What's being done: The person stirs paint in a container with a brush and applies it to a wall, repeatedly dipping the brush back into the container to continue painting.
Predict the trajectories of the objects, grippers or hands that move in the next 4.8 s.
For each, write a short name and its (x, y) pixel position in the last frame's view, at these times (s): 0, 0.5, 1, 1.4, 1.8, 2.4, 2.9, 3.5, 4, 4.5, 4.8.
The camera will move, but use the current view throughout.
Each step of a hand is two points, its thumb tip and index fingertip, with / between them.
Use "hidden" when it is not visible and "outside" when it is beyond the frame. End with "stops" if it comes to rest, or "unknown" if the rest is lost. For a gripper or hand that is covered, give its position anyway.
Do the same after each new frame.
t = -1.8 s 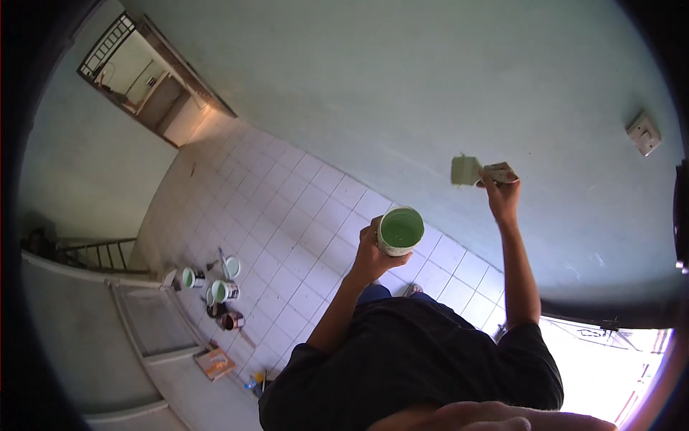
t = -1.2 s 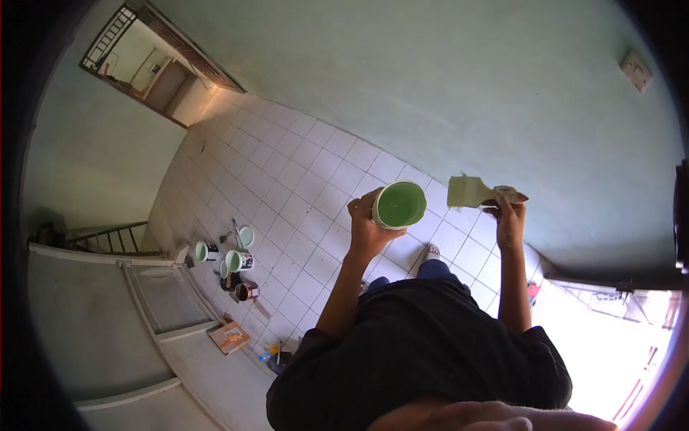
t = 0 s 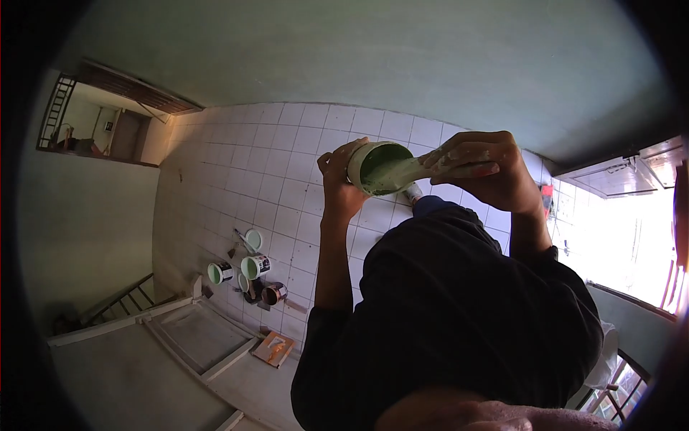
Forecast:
small white paint container: (378, 168) (378, 153) (384, 144) (384, 148) (379, 149) (371, 161) (375, 162) (370, 161) (370, 164) (374, 167) (388, 170)
flat paintbrush: (420, 169) (391, 133) (393, 132) (392, 138) (381, 146) (371, 163) (375, 164) (375, 164) (372, 171) hidden hidden
left hand: (384, 180)/(364, 143) (384, 167)/(365, 129) (388, 156)/(373, 122) (389, 163)/(371, 125) (388, 168)/(364, 126) (382, 178)/(356, 141) (384, 180)/(358, 142) (377, 181)/(359, 144) (381, 182)/(365, 151) (385, 188)/(368, 155) (394, 191)/(386, 157)
right hand: (441, 181)/(439, 168) (407, 139)/(403, 131) (416, 145)/(405, 134) (411, 147)/(401, 137) (400, 147)/(393, 140) (385, 160)/(380, 154) (387, 162)/(383, 159) (390, 164)/(379, 160) (387, 167)/(378, 160) (390, 172)/(383, 171) (409, 182)/(400, 179)

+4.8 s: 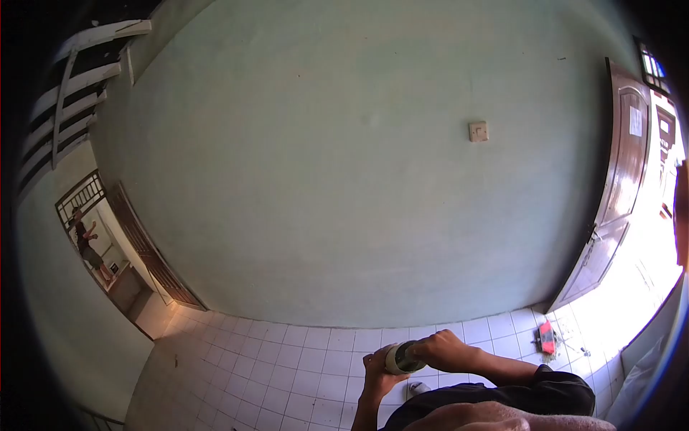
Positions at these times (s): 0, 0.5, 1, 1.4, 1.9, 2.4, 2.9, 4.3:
small white paint container: (403, 358) (404, 356) (401, 343) (394, 330) (380, 305) (373, 273) (326, 270) (295, 242)
flat paintbrush: hidden hidden hidden hidden (384, 293) (376, 245) (329, 242) hidden
left hand: (410, 372)/(400, 348) (410, 372)/(402, 349) (411, 359)/(399, 331) (401, 344)/(392, 321) (391, 316)/(380, 297) (382, 283)/(370, 271) (331, 280)/(324, 266) (295, 253)/(295, 245)
right hand: (421, 356)/(414, 355) (427, 353)/(418, 353) (419, 336)/(411, 334) (409, 319)/(405, 320) (390, 293)/(388, 293) (384, 240)/(385, 231) (342, 223)/(342, 225) (302, 63)/(305, 62)

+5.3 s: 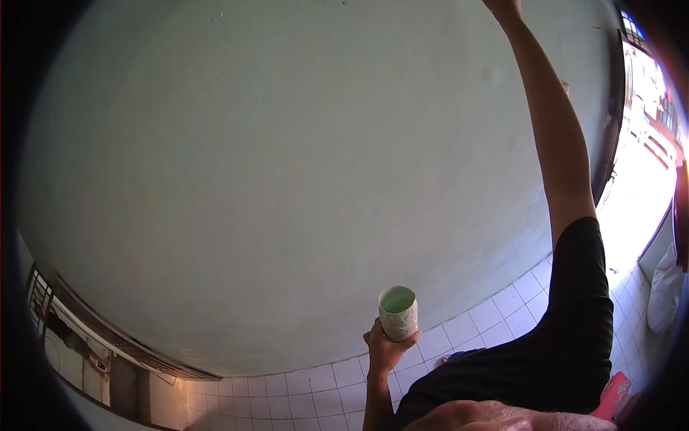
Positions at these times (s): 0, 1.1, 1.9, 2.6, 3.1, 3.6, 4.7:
flat paintbrush: hidden hidden hidden hidden (212, 55) outside (400, 40)

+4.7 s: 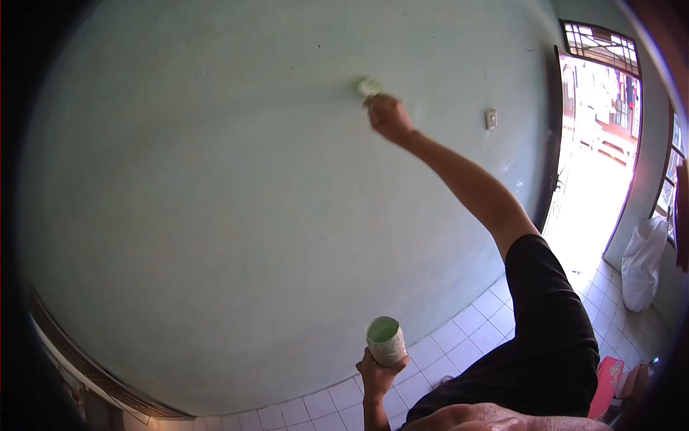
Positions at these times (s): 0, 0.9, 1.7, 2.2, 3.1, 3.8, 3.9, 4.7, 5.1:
small white paint container: (385, 340) (480, 330) (463, 358) (373, 423) (291, 381) (257, 379) (251, 383) (243, 399) (250, 390)
flat paintbrush: (371, 92) (511, 305) (515, 334) (438, 380) (335, 342) (270, 340) (257, 352) (219, 397) (229, 386)
left hand: (407, 357)/(382, 342) (500, 342)/(481, 329) (482, 371)/(464, 355) (396, 427)/(367, 415) (293, 378)/(265, 366) (267, 385)/(240, 366) (262, 389)/(235, 370) (254, 403)/(231, 382) (261, 392)/(242, 372)
right hand: (371, 108)/(366, 106) (515, 299)/(513, 300) (523, 325)/(523, 330) (444, 369)/(445, 371) (338, 332)/(339, 331) (285, 340)/(280, 327) (273, 355)/(265, 344) (231, 406)/(222, 399) (246, 397)/(232, 386)

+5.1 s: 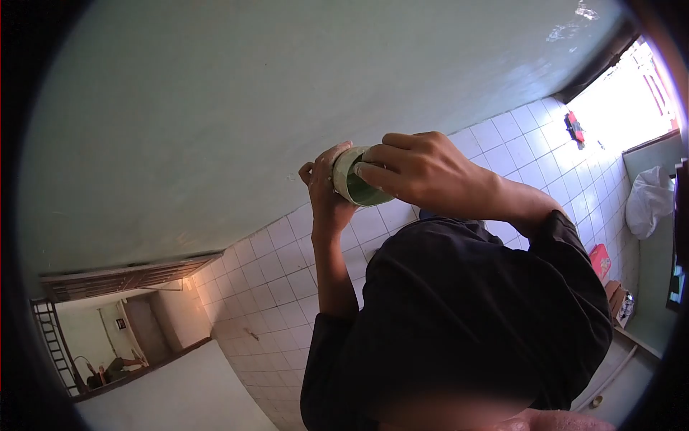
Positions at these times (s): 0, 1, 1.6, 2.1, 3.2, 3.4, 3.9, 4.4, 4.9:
small white paint container: (358, 177) (369, 179) (359, 182) (343, 200) (303, 226) (288, 225) (244, 192) (223, 199) (203, 232)
flat paintbrush: (357, 169) (376, 180) (358, 182) (340, 206) (305, 201) (295, 187) (252, 144) (191, 132) (43, 172)
left hand: (373, 176)/(347, 146) (384, 187)/(360, 151) (373, 186)/(342, 156) (355, 199)/(326, 174) (323, 245)/(288, 218) (309, 244)/(275, 219) (263, 209)/(232, 191) (238, 218)/(217, 197) (216, 251)/(198, 228)
right hand: (390, 183)/(369, 167) (400, 192)/(383, 179) (385, 186)/(372, 175) (363, 209)/(351, 199) (329, 165)/(327, 163) (323, 147)/(315, 152) (268, 123)/(263, 134) (198, 123)/(199, 116) (42, 177)/(41, 165)

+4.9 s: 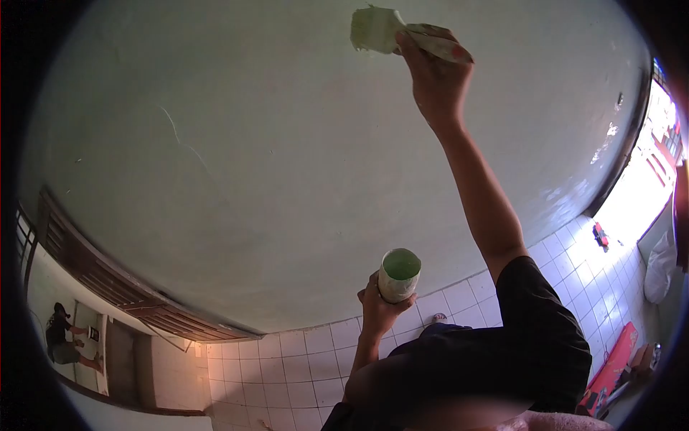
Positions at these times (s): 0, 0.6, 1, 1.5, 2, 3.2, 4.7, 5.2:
flat paintbrush: (401, 36) (286, 77) (474, 29) (374, 14) (336, 39) (430, 84) (476, 121) (540, 118)
left hand: (415, 297)/(389, 271) (408, 297)/(385, 272) (407, 294)/(383, 273) (409, 292)/(388, 268) (409, 290)/(387, 268) (409, 296)/(389, 274) (425, 292)/(410, 267) (427, 292)/(410, 266)
right hand: (401, 37)/(408, 31) (287, 85)/(284, 76) (470, 23)/(473, 28) (378, 8)/(385, 5) (324, 61)/(318, 51) (438, 87)/(440, 83) (483, 125)/(486, 122) (535, 117)/(535, 115)

